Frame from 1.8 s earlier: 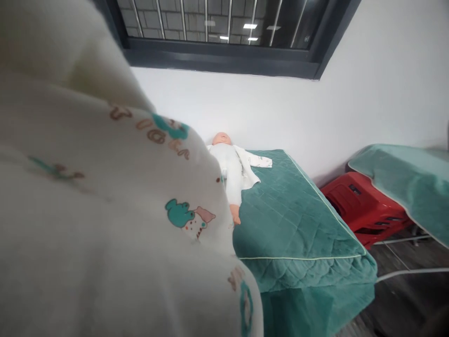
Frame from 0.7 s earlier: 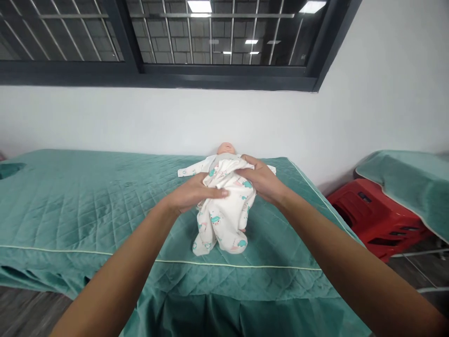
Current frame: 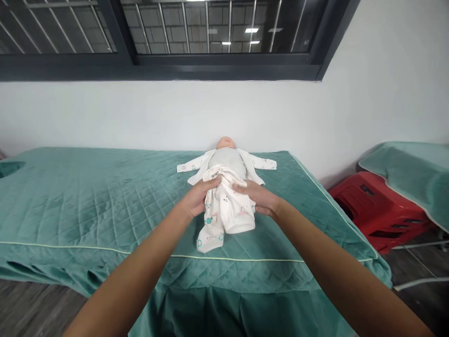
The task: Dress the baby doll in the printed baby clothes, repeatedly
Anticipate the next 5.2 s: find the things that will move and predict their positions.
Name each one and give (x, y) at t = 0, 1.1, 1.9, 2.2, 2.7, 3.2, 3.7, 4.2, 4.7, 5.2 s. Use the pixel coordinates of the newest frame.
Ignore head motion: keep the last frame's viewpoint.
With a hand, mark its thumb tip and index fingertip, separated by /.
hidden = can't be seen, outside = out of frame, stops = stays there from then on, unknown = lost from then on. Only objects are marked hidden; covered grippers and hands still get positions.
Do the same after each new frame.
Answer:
white printed baby pants: (226, 206) (231, 229) (230, 213) (227, 199) (226, 196) (219, 194) stops
left hand: (224, 177)/(231, 176) (242, 214)/(237, 212) (236, 199)/(240, 189) (235, 182)/(235, 175) (229, 182)/(227, 179) (218, 176)/(218, 179) (217, 172)/(217, 175) (224, 185)/(225, 181) (219, 177)/(221, 178) (218, 179)/(222, 178)
right hand: (230, 186)/(222, 187) (242, 212)/(239, 207) (251, 197)/(250, 198) (248, 186)/(247, 183) (247, 184)/(249, 180) (217, 178)/(218, 179) (220, 188)/(216, 183) (223, 173)/(219, 173) (221, 181)/(218, 180) (220, 180)/(216, 178)

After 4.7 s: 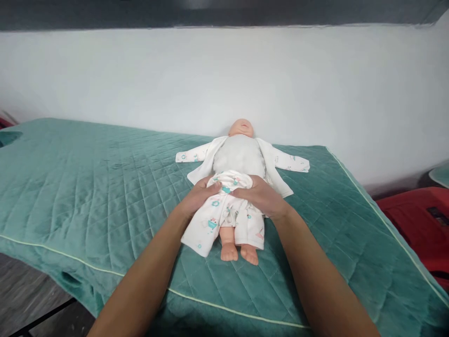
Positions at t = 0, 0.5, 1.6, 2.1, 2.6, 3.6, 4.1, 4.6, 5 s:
white printed baby pants: (229, 208) (227, 208) (239, 244) (230, 245) (233, 237) (231, 211) (237, 211) (237, 215) (237, 216)
left hand: (224, 183)/(229, 181) (223, 186)/(230, 183) (241, 269)/(239, 247) (216, 260)/(215, 258) (210, 244)/(214, 242) (211, 187)/(213, 186) (211, 173)/(213, 187) (208, 154)/(207, 155) (206, 153)/(204, 160)
right hand: (227, 191)/(223, 186) (226, 189)/(221, 183) (234, 224)/(236, 218) (227, 232)/(235, 222) (231, 227)/(228, 216) (230, 199)/(226, 193) (242, 181)/(239, 182) (243, 174)/(240, 177) (283, 165)/(285, 165)

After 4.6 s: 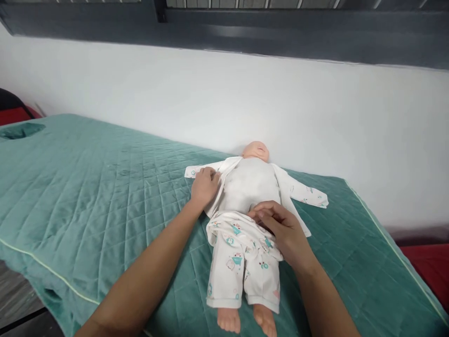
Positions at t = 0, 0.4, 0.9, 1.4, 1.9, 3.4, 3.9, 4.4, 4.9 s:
white printed baby pants: (244, 253) (244, 254) (244, 254) (244, 254) (244, 254) (244, 243) (248, 236) (245, 236) (244, 238)
left hand: (218, 174)/(217, 174) (217, 173)/(214, 179) (201, 176)/(198, 177) (231, 184)/(233, 184) (242, 191)/(248, 177) (240, 198)/(235, 200) (229, 185)/(223, 187) (227, 196)/(224, 195) (226, 196)/(225, 195)
right hand: (258, 210)/(254, 212) (300, 199)/(302, 199) (285, 205)/(288, 200) (284, 203)/(284, 198) (283, 199)/(288, 196) (275, 216)/(279, 228) (290, 204)/(289, 202) (274, 203)/(276, 203) (273, 202)/(267, 202)

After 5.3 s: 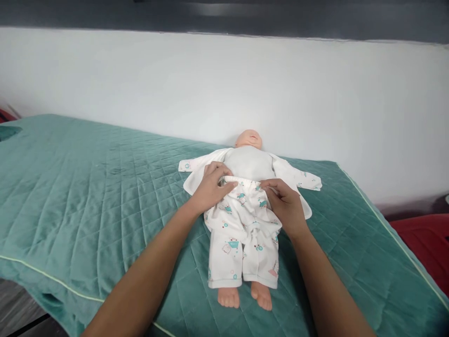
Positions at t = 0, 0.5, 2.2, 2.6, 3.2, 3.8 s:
left hand: (233, 183)/(231, 178) (226, 169)/(219, 173) (219, 191)/(223, 183) (227, 193)/(232, 187) (231, 183)/(237, 174) (226, 179)/(233, 179)
right hand: (265, 188)/(260, 188) (263, 188)/(265, 186) (268, 202)/(269, 188) (264, 202)/(265, 187) (266, 194)/(267, 185) (268, 189)/(268, 184)

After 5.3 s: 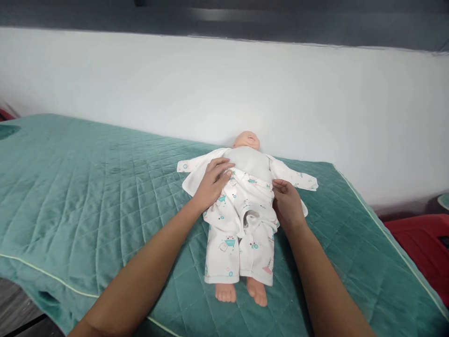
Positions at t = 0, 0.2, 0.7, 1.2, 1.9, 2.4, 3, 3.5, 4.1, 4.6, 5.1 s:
left hand: (230, 171)/(236, 166) (236, 173)/(239, 170) (239, 178)/(236, 177) (237, 154)/(232, 157) (229, 159)/(226, 162) (223, 172)/(215, 174) (218, 172)/(221, 173) (221, 176)/(225, 174) (224, 171)/(229, 168) unknown
right hand: (270, 188)/(275, 181) (272, 181)/(276, 180) (258, 191)/(264, 193) (257, 162)/(261, 172) (266, 171)/(269, 179) (270, 180)/(267, 182) (267, 180)/(266, 185) (261, 181)/(257, 173) (261, 185)/(256, 172) (263, 185)/(255, 178) (265, 184)/(258, 182)

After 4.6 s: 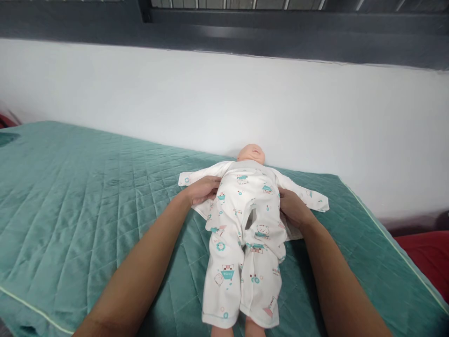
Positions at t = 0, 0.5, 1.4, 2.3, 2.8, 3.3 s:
right hand: (269, 201)/(260, 193) (271, 200)/(263, 197) (261, 192)/(257, 188) (260, 186)/(252, 184) unknown

